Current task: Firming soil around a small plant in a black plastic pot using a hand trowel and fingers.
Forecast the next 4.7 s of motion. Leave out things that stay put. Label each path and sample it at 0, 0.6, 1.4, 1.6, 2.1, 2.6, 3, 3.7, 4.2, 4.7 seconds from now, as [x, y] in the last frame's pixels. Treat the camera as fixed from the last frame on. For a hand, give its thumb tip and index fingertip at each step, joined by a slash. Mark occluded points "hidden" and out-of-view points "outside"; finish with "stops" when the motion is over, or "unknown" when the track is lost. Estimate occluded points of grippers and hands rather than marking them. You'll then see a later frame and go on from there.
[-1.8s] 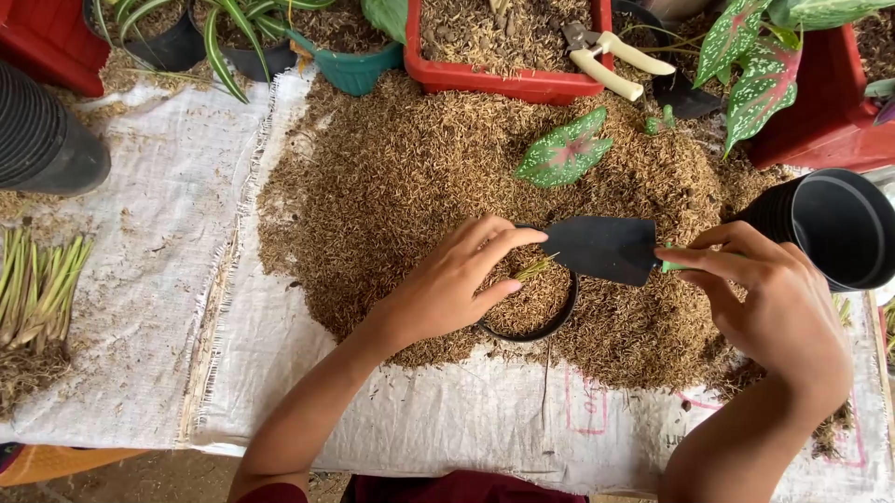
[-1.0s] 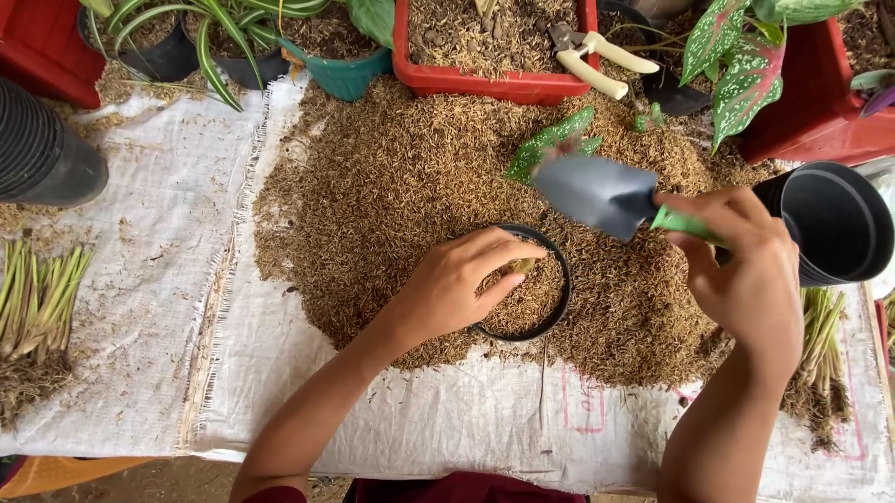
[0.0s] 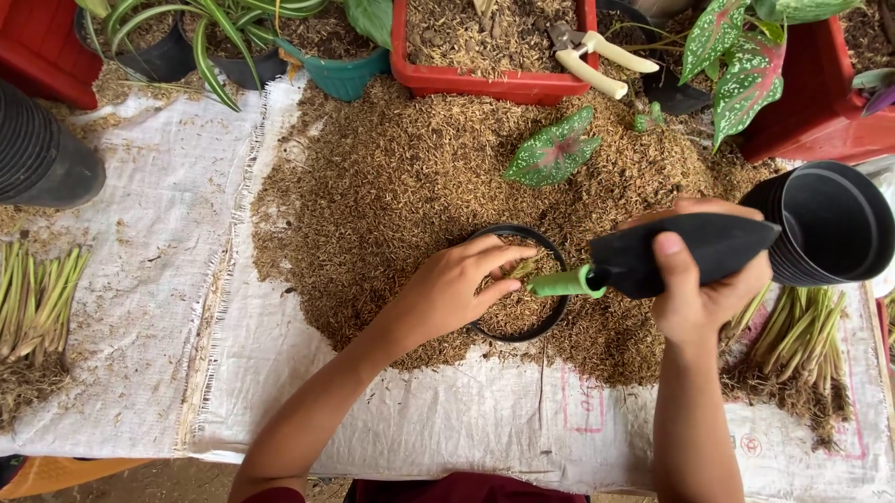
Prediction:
black hand trowel with green handle: [643, 261] [638, 255] [618, 240] [638, 254] [615, 260] [627, 274] [614, 250] [601, 277] [616, 248] [606, 258]
left hand: [512, 285]/[531, 251] [479, 275]/[479, 235] [454, 281]/[477, 229] [454, 281]/[477, 230] [455, 281]/[478, 240] [457, 279]/[478, 239] [456, 277]/[479, 236] [459, 274]/[476, 237] [440, 273]/[475, 228] [446, 274]/[475, 226]
right hand: [666, 236]/[684, 209] [656, 229]/[687, 215] [635, 218]/[679, 201] [666, 231]/[705, 221] [628, 229]/[663, 211] [638, 248]/[667, 227] [618, 221]/[640, 202] [601, 252]/[619, 232] [622, 227]/[654, 205] [606, 239]/[635, 216]

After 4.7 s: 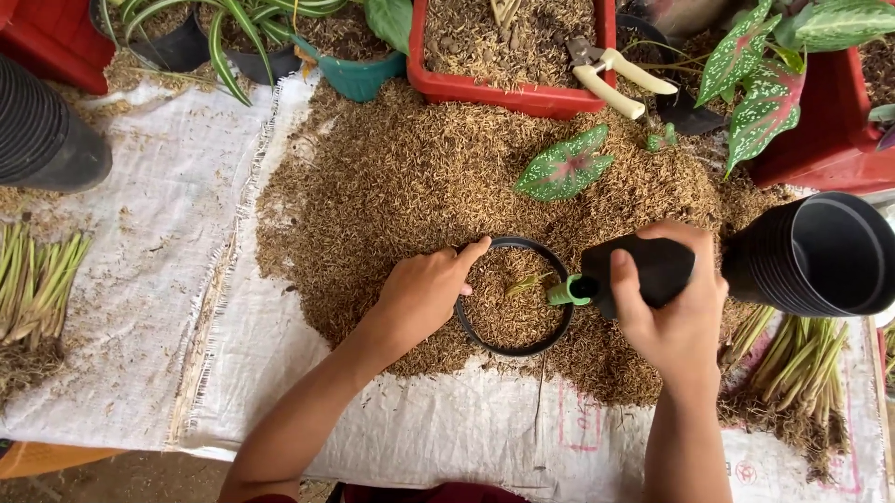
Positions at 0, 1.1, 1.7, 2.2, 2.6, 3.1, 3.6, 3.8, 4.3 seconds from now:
black hand trowel with green handle: [615, 278] [609, 282] [632, 286] [640, 282] [627, 285] [631, 276] [616, 285] [603, 282] [615, 276]
left hand: [451, 283]/[483, 237] [458, 284]/[483, 244] [457, 291]/[465, 258] [445, 288]/[478, 245] [452, 303]/[468, 265] [457, 279]/[479, 243] [482, 334]/[470, 255] [480, 329]/[479, 245] [479, 304]/[495, 235]
right hand: [616, 260]/[646, 238] [618, 250]/[652, 236] [645, 258]/[680, 243] [653, 252]/[684, 241] [633, 258]/[646, 244] [642, 251]/[665, 239] [627, 255]/[643, 242] [612, 255]/[633, 241] [629, 248]/[641, 233]

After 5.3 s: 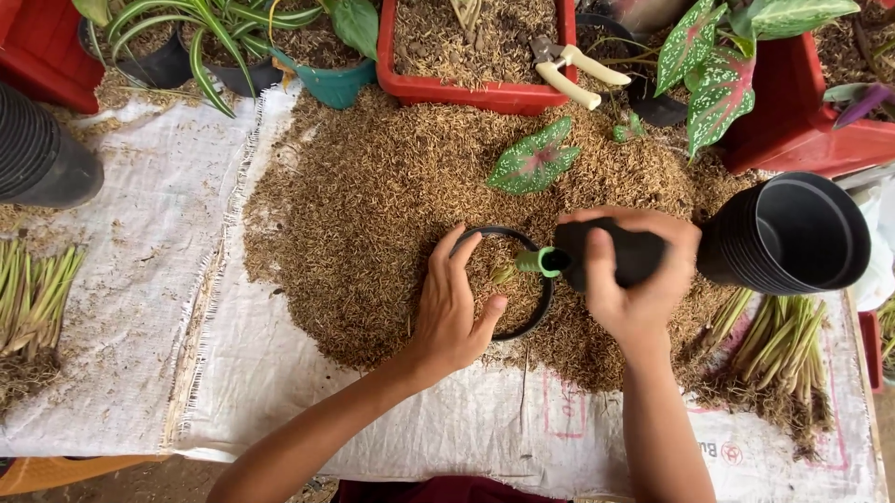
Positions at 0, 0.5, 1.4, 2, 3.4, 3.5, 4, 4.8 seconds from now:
black hand trowel with green handle: [587, 256] [578, 266] [591, 257] [596, 258] [587, 270] [572, 263] [582, 250] [568, 266]
left hand: [505, 297]/[481, 235] [502, 323]/[497, 234] [482, 279]/[467, 237] [489, 279]/[484, 238] [483, 249]/[476, 221] [484, 250]/[477, 222] [486, 256]/[473, 221] [492, 268]/[477, 227]
right hand: [595, 228]/[619, 223] [589, 239]/[613, 237] [588, 229]/[604, 221] [594, 231]/[615, 230] [584, 242]/[596, 239] [565, 239]/[573, 232] [580, 224]/[590, 221] [570, 245]/[580, 237]

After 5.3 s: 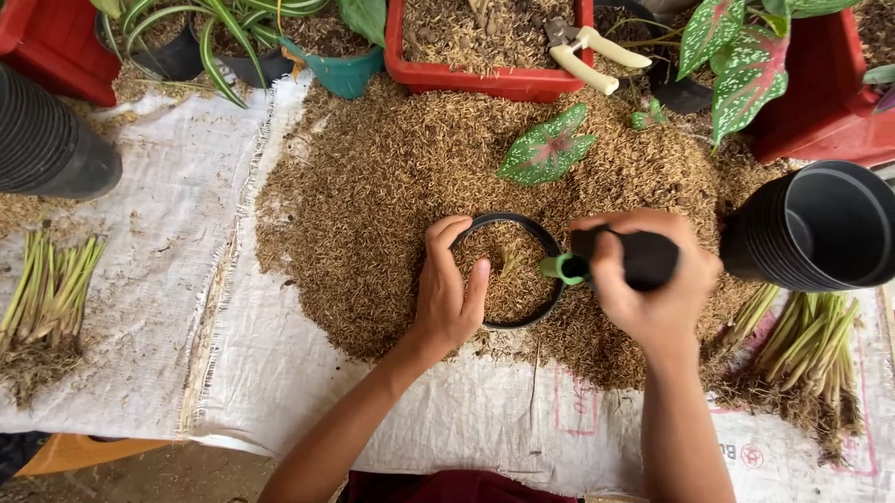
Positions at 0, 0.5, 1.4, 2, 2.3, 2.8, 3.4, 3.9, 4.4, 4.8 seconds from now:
black hand trowel with green handle: [601, 260] [601, 260] [577, 252] [609, 262] [617, 257] [608, 246] [625, 241] [598, 253] stops
left hand: [480, 258]/[468, 222] [481, 254]/[470, 217] [466, 254]/[456, 225] [478, 271]/[461, 240] [466, 262]/[453, 236] [479, 266]/[459, 238] [466, 258]/[457, 234] [470, 256]/[456, 228] [484, 266]/[459, 231] [462, 249]/[446, 224]
right hand: [601, 232]/[606, 231] [600, 234]/[611, 231] [579, 225]/[590, 219] [608, 229]/[618, 225] [619, 225]/[627, 220] [610, 225]/[644, 185] [640, 216]/[682, 214] [605, 220]/[634, 214] [591, 224]/[611, 217] [596, 223]/[611, 211]

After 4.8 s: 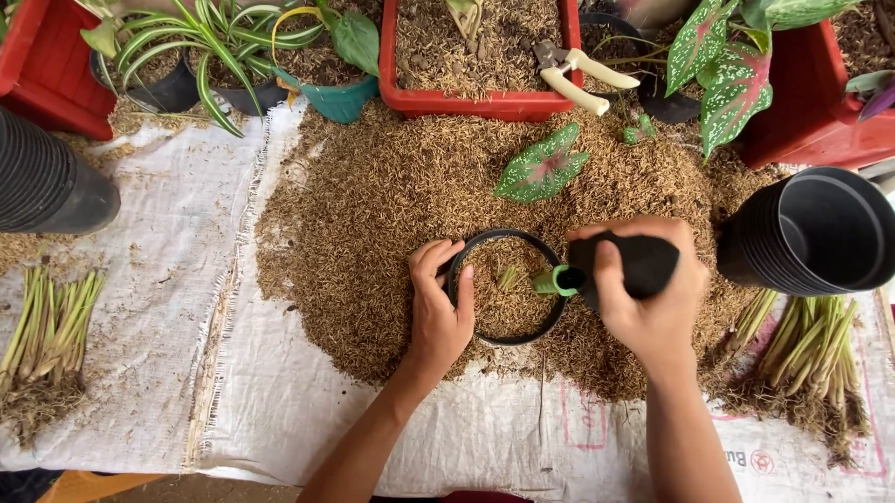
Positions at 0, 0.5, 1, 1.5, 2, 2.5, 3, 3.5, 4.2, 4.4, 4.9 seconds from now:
black hand trowel with green handle: [600, 271] [604, 262] [597, 258] [599, 272] [609, 266] [587, 270] [625, 233] [641, 267] [604, 267] [586, 254] [574, 235]
left hand: [465, 268]/[448, 244] [480, 280]/[455, 249] [466, 269]/[448, 247] [467, 276]/[454, 252] [469, 276]/[459, 254] [471, 280]/[468, 260] [472, 281]/[473, 265] [475, 281]/[469, 262] [477, 284]/[464, 261] [477, 291]/[466, 263] [483, 292]/[465, 261]
right hand: [598, 242]/[612, 231] [602, 233]/[616, 224] [594, 231]/[611, 225] [600, 244]/[613, 236] [611, 238]/[620, 234] [550, 273]/[577, 228] [557, 278]/[574, 232] [671, 301]/[650, 263] [627, 289]/[652, 293] [606, 274]/[600, 265] [597, 253]/[591, 249]

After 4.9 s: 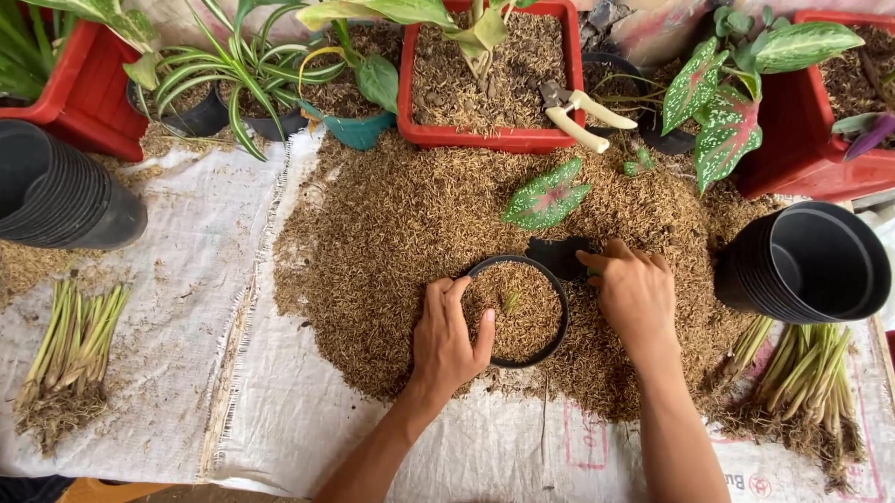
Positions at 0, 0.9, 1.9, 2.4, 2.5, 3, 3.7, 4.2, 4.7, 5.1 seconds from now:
black hand trowel with green handle: [576, 261] [566, 249] [553, 244] [570, 270] [598, 262] [608, 271] [569, 255] [558, 256] [547, 252] [570, 255]
left hand: [489, 314]/[472, 284] [486, 314]/[472, 282] [483, 313]/[472, 286] [476, 307]/[469, 287] [476, 307]/[469, 286] [480, 307]/[471, 287] [479, 312]/[473, 286] [476, 307]/[468, 282] [462, 323]/[466, 274] [451, 301]/[468, 254]
right hand: [598, 279]/[592, 274] [596, 265]/[574, 259] [575, 261]/[562, 249] [639, 279]/[592, 265] [661, 279]/[619, 256] [658, 283]/[627, 289] [594, 264]/[577, 267] [594, 268]/[563, 267] [565, 257]/[553, 247] [590, 268]/[576, 259]

